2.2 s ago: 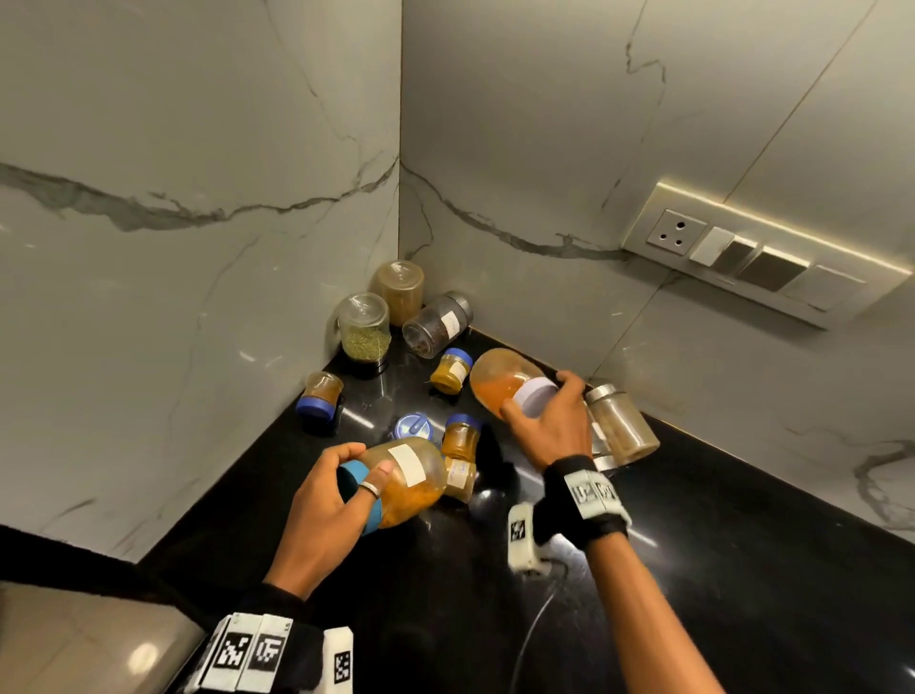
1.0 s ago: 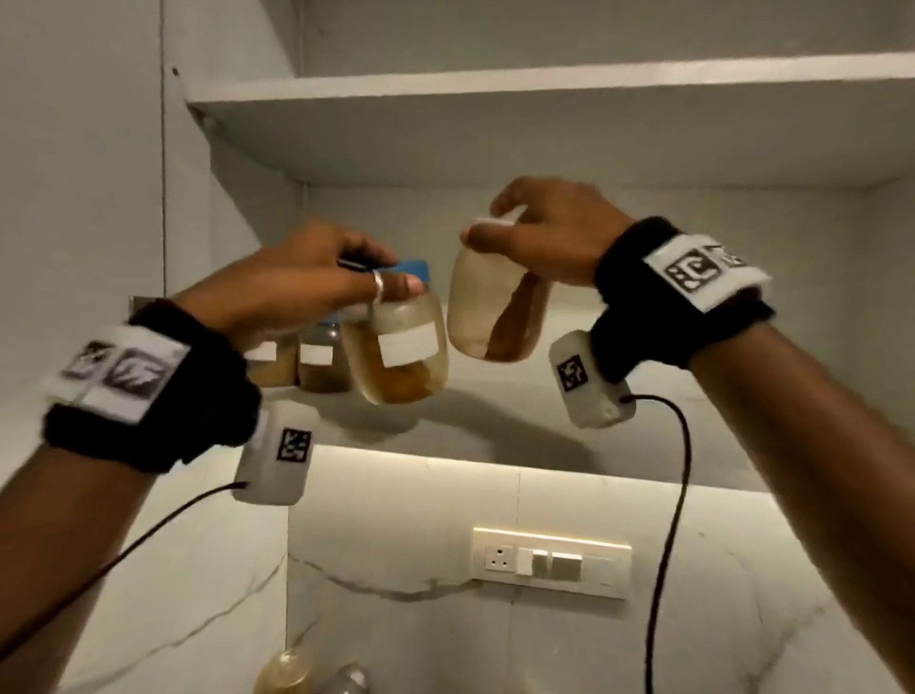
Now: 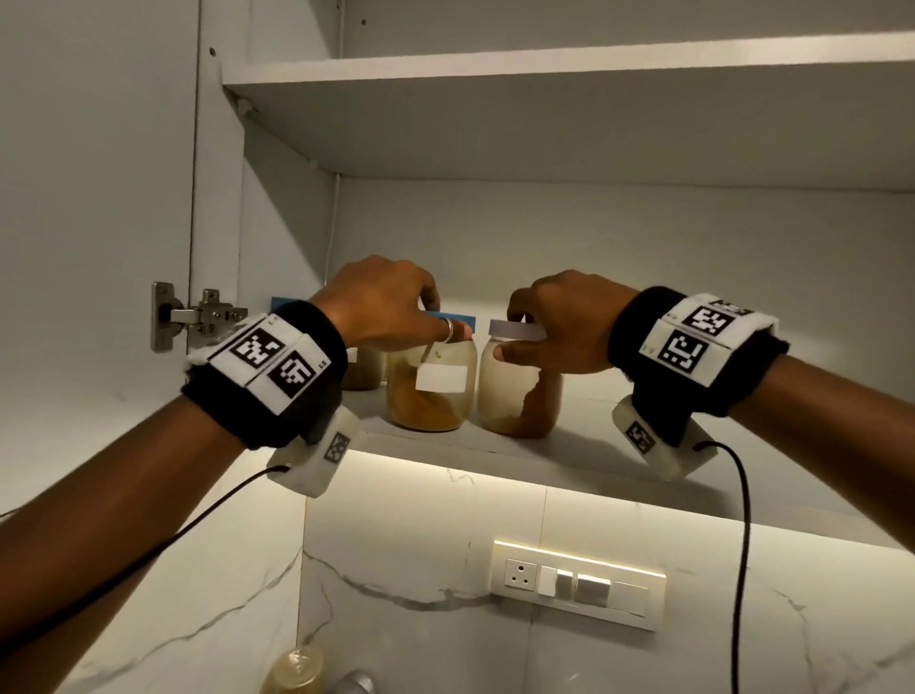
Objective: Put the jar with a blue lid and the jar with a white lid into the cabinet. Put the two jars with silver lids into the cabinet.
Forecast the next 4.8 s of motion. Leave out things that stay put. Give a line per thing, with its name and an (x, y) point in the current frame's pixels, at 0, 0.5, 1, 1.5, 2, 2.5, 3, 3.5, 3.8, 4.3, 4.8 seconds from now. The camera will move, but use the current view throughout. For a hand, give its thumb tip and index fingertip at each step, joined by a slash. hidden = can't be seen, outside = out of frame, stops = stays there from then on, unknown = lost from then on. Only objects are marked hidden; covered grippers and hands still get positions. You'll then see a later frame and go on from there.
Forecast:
large blue-lidded jar of yellow powder: (432, 375) (433, 372) (432, 372) (423, 367) (414, 365) (417, 364) (418, 356) (418, 356) hidden hidden hidden
white-lidded jar of orange-red powder: (519, 381) (517, 378) (514, 375) (478, 362) (455, 364) (455, 365) (456, 358) (456, 358) hidden hidden hidden
left hand: (468, 325)/(435, 313) (439, 331)/(453, 317) (440, 345)/(465, 307) (418, 331)/(447, 306) (412, 330)/(437, 306) (411, 330)/(435, 307) (466, 308)/(482, 249) outside outside outside outside
right hand: (496, 348)/(516, 324) (506, 357)/(515, 326) (523, 371)/(516, 330) (490, 347)/(466, 311) (453, 347)/(439, 323) (446, 346)/(436, 321) (472, 245)/(457, 225) outside outside outside outside

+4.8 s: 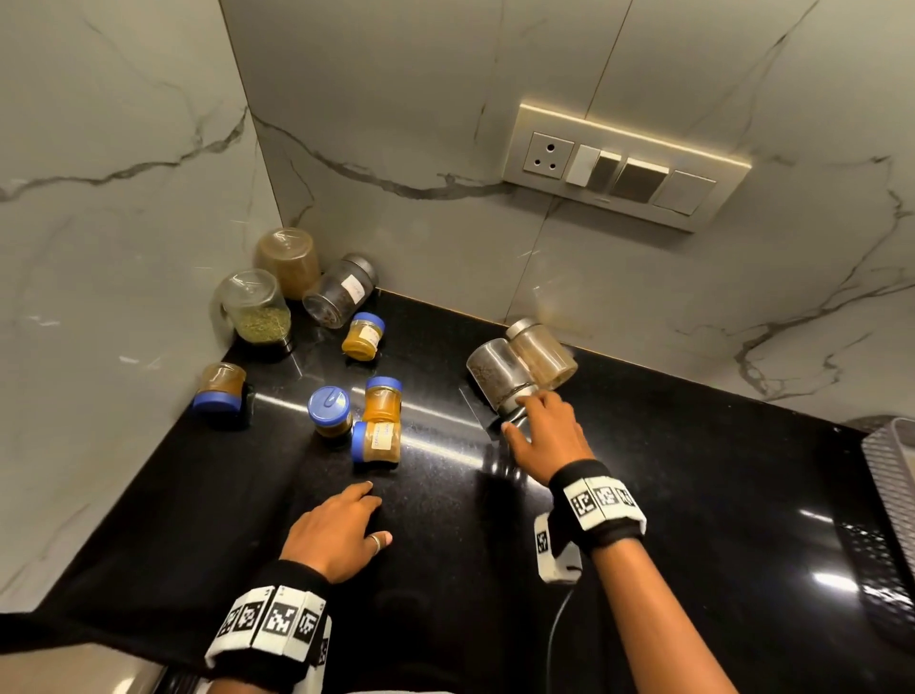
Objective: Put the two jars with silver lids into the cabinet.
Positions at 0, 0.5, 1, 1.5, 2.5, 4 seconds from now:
silver-lidded black pepper jar: (503, 376) (496, 378) (465, 466) (453, 488) (239, 475) (201, 447)
silver-lidded green fennel jar: (256, 309) (256, 309) (256, 309) (256, 309) (256, 309) (373, 402)
left hand: (393, 532)/(383, 489) (390, 533)/(383, 484) (404, 517)/(385, 458) (461, 550)/(441, 443) (286, 506)/(211, 444) (175, 442)/(212, 413)
right hand: (506, 426)/(518, 400) (485, 417)/(519, 371) (465, 501)/(491, 439) (446, 473)/(453, 453) (352, 398)/(364, 382) (405, 385)/(375, 410)

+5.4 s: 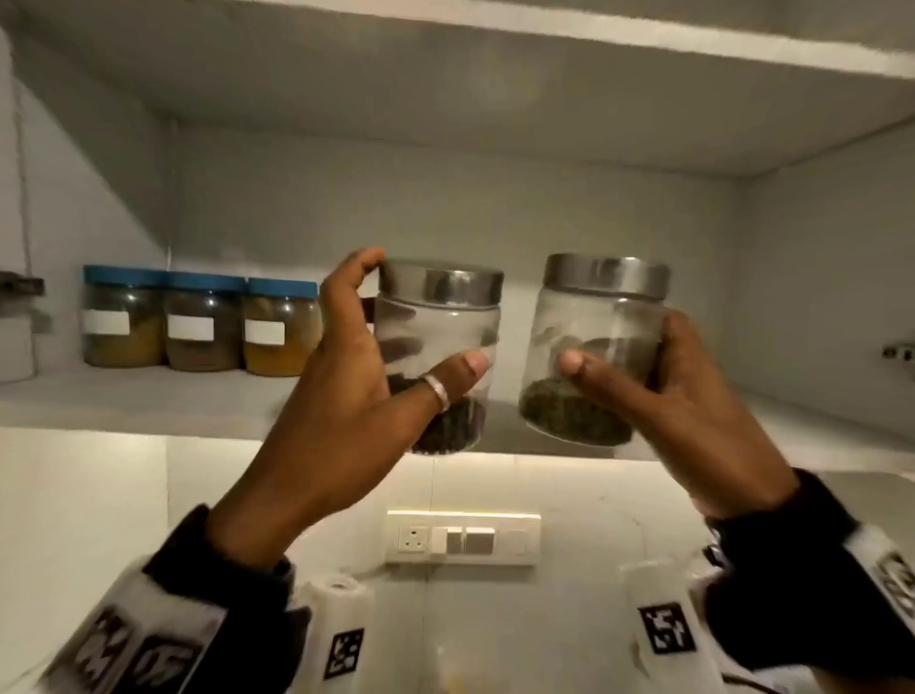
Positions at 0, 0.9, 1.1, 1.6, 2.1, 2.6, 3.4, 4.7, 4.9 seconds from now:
silver-lidded black pepper jar: (436, 355) (435, 363) (435, 362) (436, 359) (456, 359) (466, 362) (463, 360) (457, 345) (453, 343)
silver-lidded green fennel jar: (593, 351) (530, 367) (526, 363) (530, 364) (547, 367) (550, 369) (550, 365) (515, 347) (510, 345)
left hand: (485, 377)/(393, 253) (481, 315)/(462, 279) (472, 316)/(458, 282) (466, 315)/(460, 282) (479, 301)/(467, 289) (508, 320)/(510, 292) (507, 319)/(509, 293) (457, 311)/(471, 284) (455, 311)/(467, 288)
right hand: (570, 366)/(600, 303) (505, 306)/(538, 299) (531, 295)/(534, 294) (513, 296)/(527, 272) (520, 297)/(525, 287) (522, 315)/(549, 274) (550, 318)/(542, 284) (516, 328)/(520, 312) (514, 326)/(514, 309)

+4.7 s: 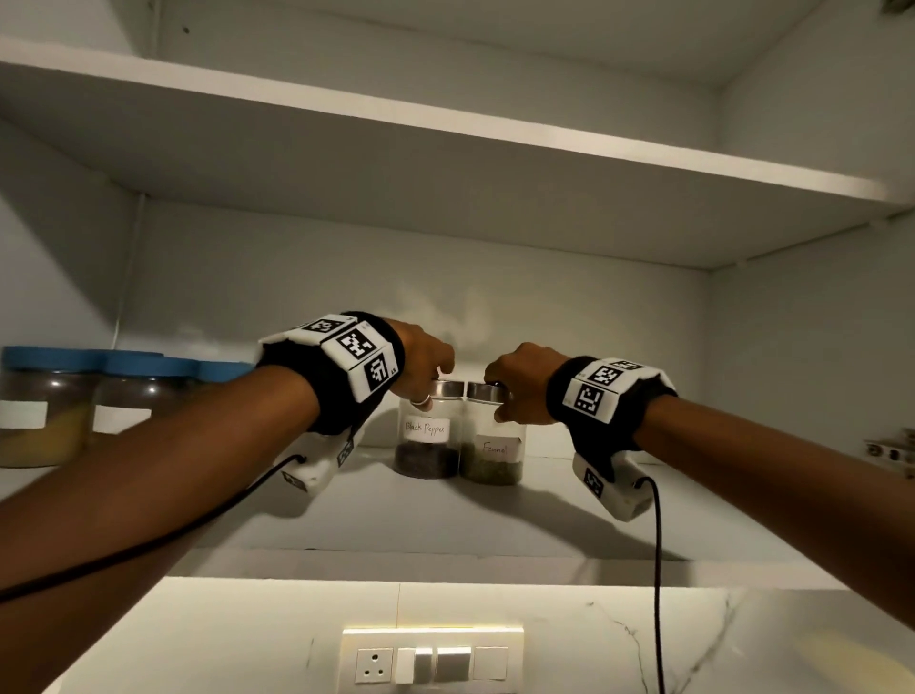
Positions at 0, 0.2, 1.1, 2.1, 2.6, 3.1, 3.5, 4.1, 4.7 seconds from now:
silver-lidded black pepper jar: (430, 429) (426, 427) (411, 419) (411, 403) hidden hidden hidden hidden hidden
silver-lidded green fennel jar: (493, 434) (487, 431) (468, 422) (470, 409) hidden hidden hidden hidden hidden
left hand: (431, 400)/(447, 369) (429, 399)/(442, 372) (405, 389)/(421, 368) unknown
right hand: (495, 417)/(498, 398) (492, 413)/(491, 394) (479, 400)/(472, 389) unknown

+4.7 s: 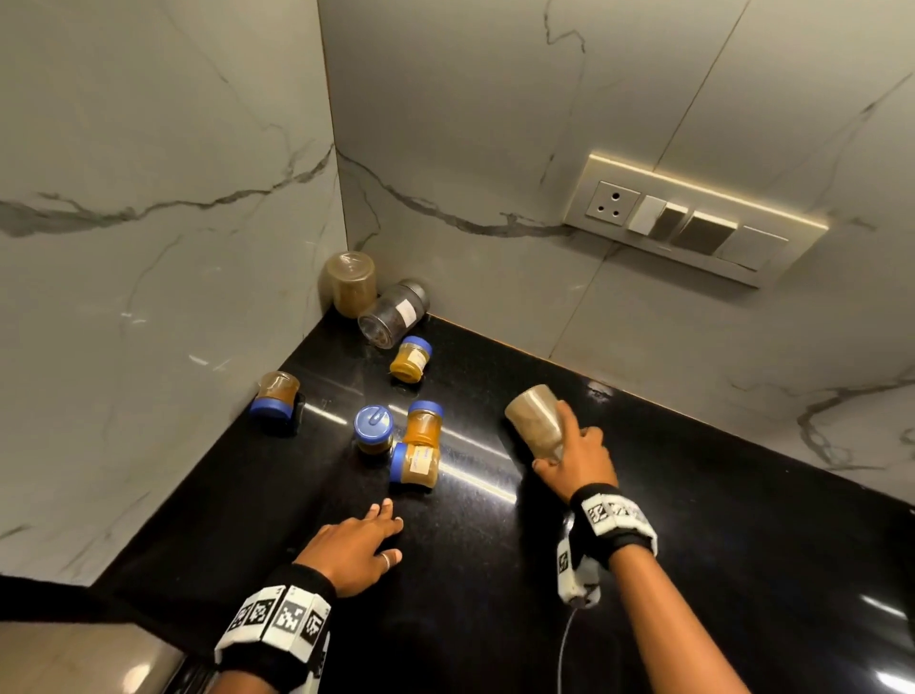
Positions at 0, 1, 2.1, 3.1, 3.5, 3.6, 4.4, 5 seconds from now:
silver-lidded cloves jar: (393, 313) (392, 310) (349, 380) (501, 521) (502, 529) (503, 527) (511, 521) hidden
silver-lidded jar of brown spice: (539, 422) (494, 439) (501, 453) (572, 534) (568, 535) (568, 535) (585, 554) hidden
left hand: (400, 552)/(406, 512) (374, 338)/(364, 326) (352, 388)/(327, 394) (490, 578)/(488, 505) (490, 586)/(500, 499) (500, 587)/(495, 483) (525, 564)/(514, 488) unknown
right hand: (534, 465)/(560, 402) (467, 445)/(511, 400) (479, 460)/(531, 421) (537, 547)/(590, 493) (533, 557)/(586, 494) (534, 562)/(587, 494) (559, 571)/(629, 494) unknown

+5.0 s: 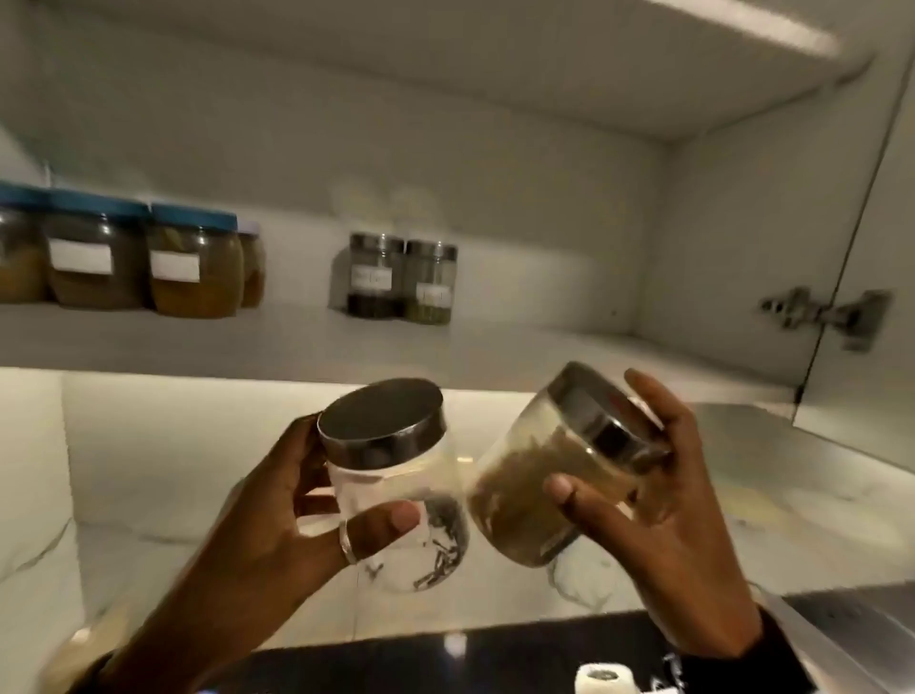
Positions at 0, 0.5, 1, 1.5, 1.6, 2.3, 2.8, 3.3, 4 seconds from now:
silver-lidded cloves jar: (397, 484) (405, 289) (409, 292) (409, 299) (400, 294) (377, 287) stops
silver-lidded jar of brown spice: (563, 465) (528, 290) (494, 306) (483, 304) (470, 300) (439, 292) stops
left hand: (397, 565)/(373, 427) (440, 274)/(397, 235) (431, 265)/(408, 183) (428, 252)/(437, 228) (417, 252)/(426, 230) (377, 240)/(376, 235) (381, 240)/(371, 237) (386, 235)/(392, 229) (365, 233)/(378, 233)
right hand: (567, 525)/(626, 376) (511, 276)/(550, 210) (486, 268)/(500, 222) (481, 255)/(484, 247) (471, 257)/(474, 247) (453, 261)/(453, 257) (452, 250)/(430, 237) (438, 264)/(427, 243) (466, 269)/(443, 242)

